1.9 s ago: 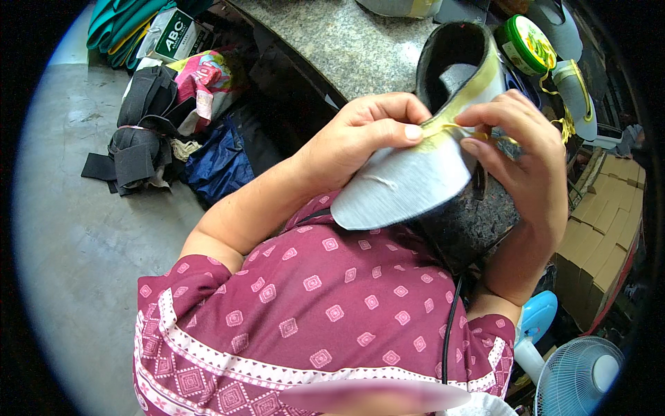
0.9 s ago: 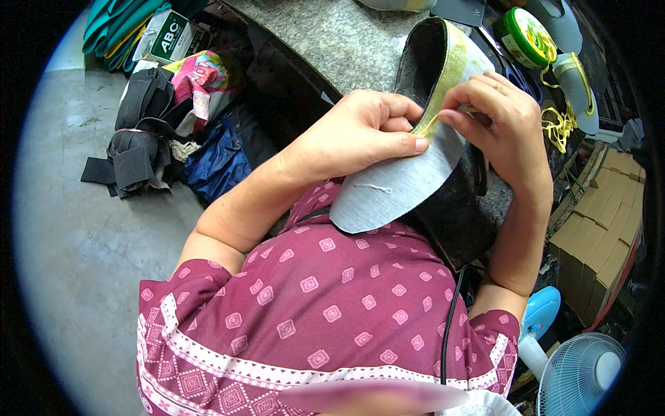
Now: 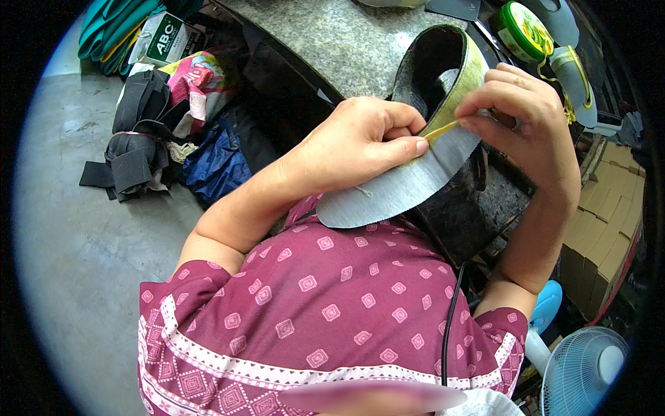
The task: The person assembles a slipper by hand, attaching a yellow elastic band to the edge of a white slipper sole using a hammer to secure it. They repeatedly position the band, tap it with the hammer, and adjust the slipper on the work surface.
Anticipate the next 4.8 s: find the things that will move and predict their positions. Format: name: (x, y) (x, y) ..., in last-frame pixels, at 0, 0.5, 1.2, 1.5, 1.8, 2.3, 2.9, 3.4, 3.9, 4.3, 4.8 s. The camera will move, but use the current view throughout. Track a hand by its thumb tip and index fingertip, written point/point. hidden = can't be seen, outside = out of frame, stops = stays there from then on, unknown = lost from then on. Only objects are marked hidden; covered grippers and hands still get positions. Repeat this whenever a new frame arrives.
grey slipper upper with yellow edge: (428, 161) (433, 158) (435, 153) (432, 157) (420, 157) (428, 151) (429, 148) (434, 154) (439, 159) (436, 160) (427, 148)
left hand: (421, 149)/(418, 142) (435, 148)/(440, 134) (426, 143)/(419, 130) (426, 144)/(420, 130) (431, 130)/(417, 129) (433, 127)/(422, 115) (433, 127)/(420, 118) (428, 139)/(437, 110) (435, 141)/(452, 107) (431, 142)/(448, 112) (437, 126)/(427, 117)
right hand: (469, 123)/(474, 109) (460, 110)/(462, 94) (463, 99)/(472, 88) (455, 101)/(462, 72) (449, 110)/(456, 76) (458, 126)/(471, 100) (480, 213)/(501, 184) (490, 134)/(492, 120) (484, 105)/(487, 97) (477, 102)/(481, 95) (479, 113)/(481, 101)

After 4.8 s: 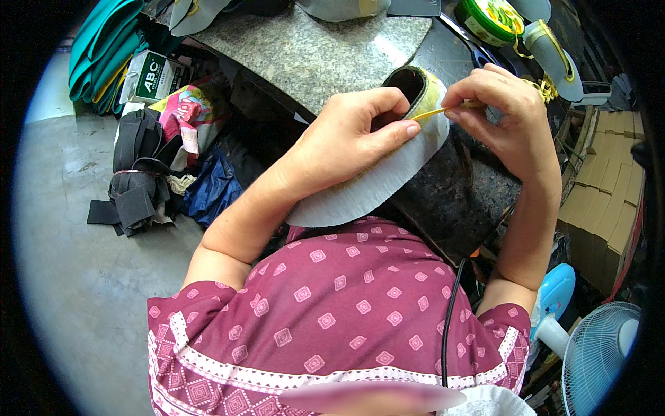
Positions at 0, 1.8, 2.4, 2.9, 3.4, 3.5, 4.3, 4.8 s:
grey slipper upper with yellow edge: (405, 154) (405, 163) (408, 165) (405, 169) (399, 164) (398, 163) (395, 156) (392, 151)
yellow elastic band: (543, 89) (531, 92) (525, 89) (524, 88) (522, 89) (521, 92) (526, 88) (478, 106)
left hand: (412, 130)/(402, 123) (414, 126)/(414, 112) (415, 136)/(414, 112) (414, 131)/(417, 111) (408, 126)/(409, 108) (406, 125)/(408, 109) (399, 119)/(397, 113) (396, 119)/(390, 112)
right hand: (452, 110)/(451, 97) (439, 109)/(435, 93) (436, 106)/(437, 93) (438, 98)/(437, 94) (438, 119)/(433, 93) (438, 122)/(434, 96) (451, 97)/(446, 79) (490, 85)/(502, 67)

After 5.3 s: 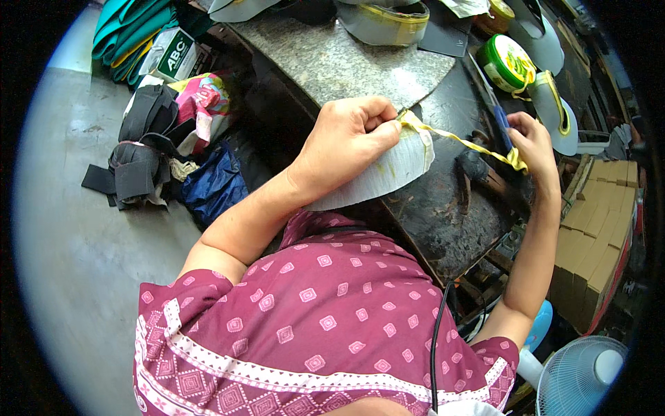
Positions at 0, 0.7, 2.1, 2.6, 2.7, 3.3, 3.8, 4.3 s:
grey slipper upper with yellow edge: (393, 164) (392, 149) (390, 166) (383, 184) (371, 202) (444, 217) hidden (568, 89)
yellow elastic band: (478, 148) (494, 124) stops
blue-handled scissors: (497, 110) (494, 159) (476, 174) (467, 156) (452, 155) (445, 155) stops
left hand: (396, 128)/(392, 128) (391, 110)/(390, 119) (406, 122)/(410, 132) (399, 142)/(390, 154) (387, 166)/(371, 176) (434, 185)/(423, 114) (390, 119)/(395, 103) (390, 121)/(393, 109)
right hand: (506, 130)/(506, 122) (499, 185)/(518, 148) (476, 217)/(503, 185) (472, 188)/(492, 171) (465, 189)/(480, 166) (462, 286)/(483, 207) unknown

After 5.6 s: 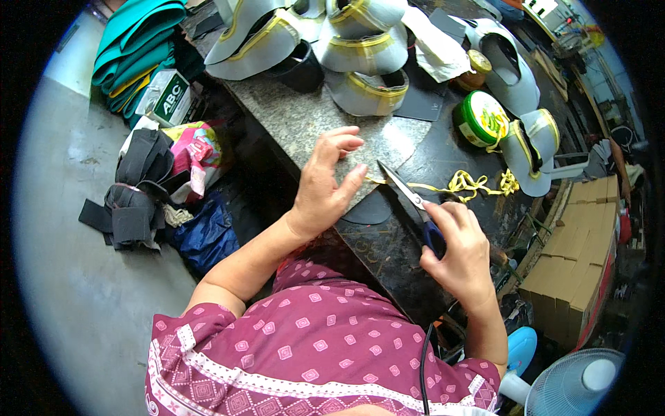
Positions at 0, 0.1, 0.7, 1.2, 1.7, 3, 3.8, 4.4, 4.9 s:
blue-handled scissors: (420, 206) (439, 212) (500, 124) (508, 131) stops
grey slipper upper with yellow edge: (369, 94) (369, 94) (369, 94) (376, 99) (382, 135) (349, 176) (285, 250) (368, 194) (363, 192)
hammer with wooden handle: (497, 255) (497, 255) (497, 255) (497, 255) (497, 255) (497, 255) (497, 255) (471, 178) (406, 158)
left hand: (362, 169)/(357, 144) (356, 164)/(353, 140) (360, 139)/(358, 113) (380, 47)/(375, 24) (383, 55)/(381, 22) (351, 230)/(342, 200) (209, 99)/(231, 87) (368, 155)/(362, 135) (356, 147)/(353, 138)
right hand: (428, 250)/(429, 202) (448, 244)/(445, 199) (511, 143)/(510, 118) (390, 113)/(399, 84) (424, 183)/(431, 137) (381, 246)/(356, 207) (465, 250)/(476, 220) (483, 202)/(487, 176) (427, 173)/(426, 143)

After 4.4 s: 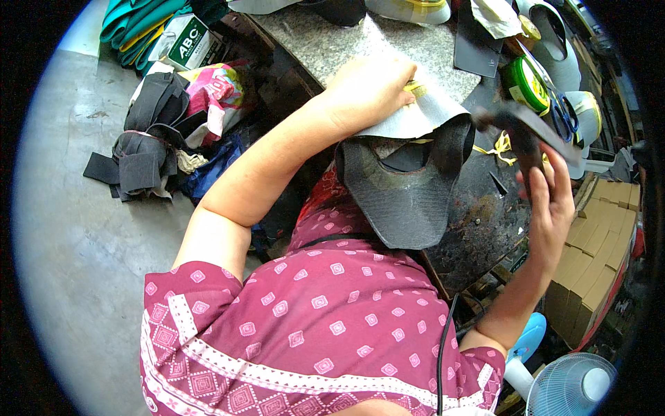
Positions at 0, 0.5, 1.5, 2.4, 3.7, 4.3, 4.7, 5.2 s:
grey slipper upper with yellow edge: (410, 140) (405, 138) (407, 142) (404, 141) (398, 143) stops
hammer with wooden handle: (525, 140) (464, 103) (465, 80) (456, 95) (443, 100) (444, 97) (442, 97) (436, 100)
left hand: (412, 99)/(406, 77) (400, 89)/(396, 80) (404, 97)/(405, 91) (398, 111)/(405, 96) (393, 109)/(395, 97) (344, 65)/(333, 53) (377, 104)/(385, 85) (379, 111)/(382, 98)
right hand: (532, 169)/(537, 143) (481, 126)/(481, 94) (480, 105)/(482, 76) (477, 111)/(478, 83) (466, 120)/(467, 89) (464, 120)/(466, 90) (461, 120)/(463, 91) (465, 109)/(468, 78)

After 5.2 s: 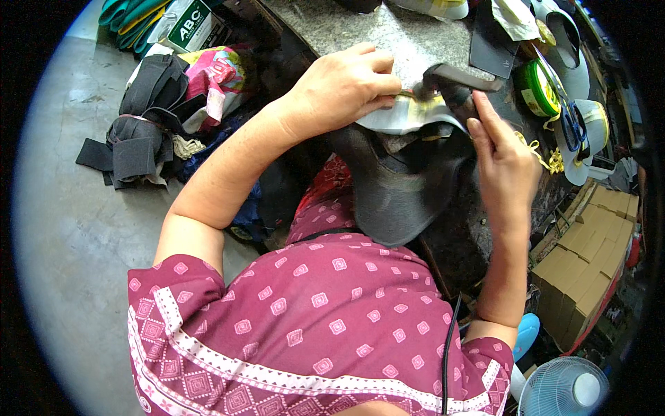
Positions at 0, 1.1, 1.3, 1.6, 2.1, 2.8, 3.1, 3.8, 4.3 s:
hammer with wooden handle: (459, 97) (473, 101) (474, 101) (480, 98) (505, 87) (515, 90) (489, 85) (458, 91) (444, 99)
left hand: (391, 102)/(395, 89) (418, 81)/(421, 80) (406, 91)/(415, 80) (404, 101)/(403, 93) (404, 103)/(404, 95) (390, 110)/(388, 101) (390, 106)/(389, 97) (386, 109)/(379, 96) (384, 103)/(372, 84)
right hand: (481, 108)/(487, 77) (483, 126)/(488, 95) (487, 124)/(491, 93) (496, 118)/(495, 91) (509, 121)/(521, 87) (499, 118)/(505, 85) (493, 119)/(498, 87) (481, 112)/(486, 78) (470, 118)/(472, 85)

